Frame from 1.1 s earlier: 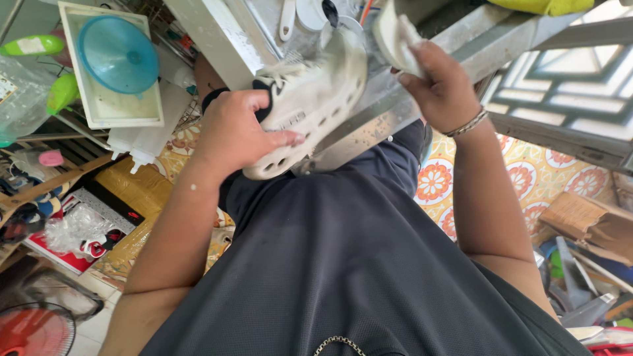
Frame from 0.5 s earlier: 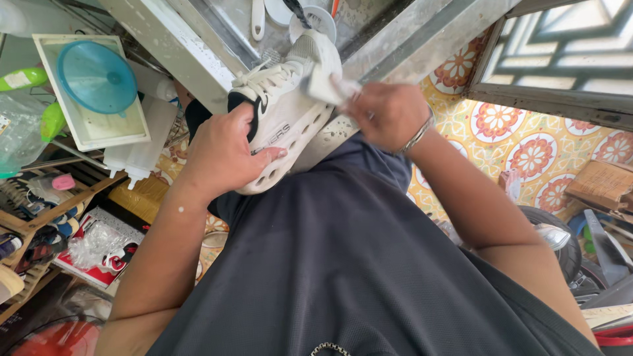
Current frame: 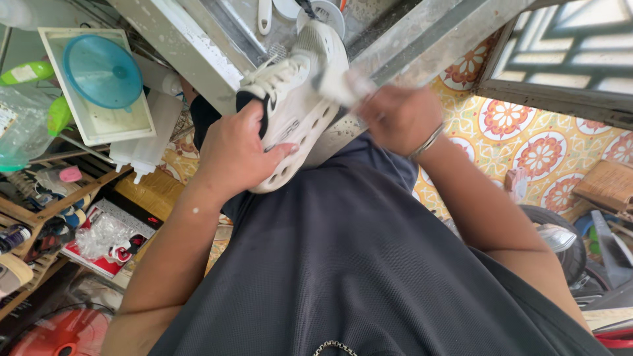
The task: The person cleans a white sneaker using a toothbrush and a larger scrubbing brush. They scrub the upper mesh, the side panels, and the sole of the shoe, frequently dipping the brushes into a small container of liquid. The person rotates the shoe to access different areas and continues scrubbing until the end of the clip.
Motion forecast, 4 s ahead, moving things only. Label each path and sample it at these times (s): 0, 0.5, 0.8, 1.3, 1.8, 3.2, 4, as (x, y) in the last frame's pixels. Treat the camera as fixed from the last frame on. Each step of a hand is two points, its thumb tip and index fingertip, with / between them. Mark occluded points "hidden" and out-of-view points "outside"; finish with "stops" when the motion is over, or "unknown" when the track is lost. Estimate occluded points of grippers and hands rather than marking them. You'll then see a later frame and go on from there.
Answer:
white sneaker: (295, 101) (296, 92) (300, 89) (296, 79) (261, 67) (284, 78) (307, 56)
white scrubbing brush: (343, 87) (335, 68) (331, 69) (304, 108) (363, 2) (299, 73) (311, 77)
left hand: (296, 147)/(272, 118) (306, 143)/(291, 98) (306, 138)/(293, 90) (303, 138)/(287, 92) (264, 139)/(251, 113) (263, 93)/(284, 74) (248, 66)/(294, 48)
right hand: (355, 111)/(361, 105) (336, 102)/(344, 104) (333, 104)/(347, 111) (324, 120)/(330, 107) (361, 18)/(373, 23) (318, 113)/(323, 92) (333, 99)/(348, 99)

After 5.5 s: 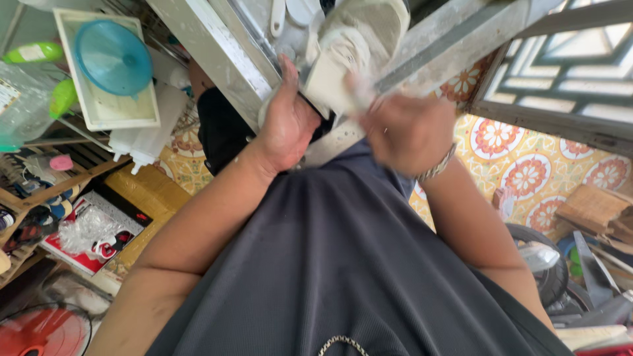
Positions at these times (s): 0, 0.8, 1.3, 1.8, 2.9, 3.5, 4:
white sneaker: (348, 54) (256, 46) (261, 58) (296, 72) (290, 58) (257, 69) (263, 87)
white scrubbing brush: (338, 89) (369, 32) outside (329, 48) (372, 32) (366, 14) (362, 2)
left hand: (284, 58)/(335, 47) (184, 50)/(221, 21) (175, 55)/(234, 20) (220, 52)/(301, 32) (186, 69)/(282, 39) (258, 88)/(278, 73) (287, 102)/(297, 95)
right hand: (355, 118)/(355, 93) (322, 40)/(330, 35) (383, 44)/(383, 33) (340, 81)/(352, 83) (383, 62)/(397, 81) (343, 39)/(347, 38) (382, 37)/(387, 28)

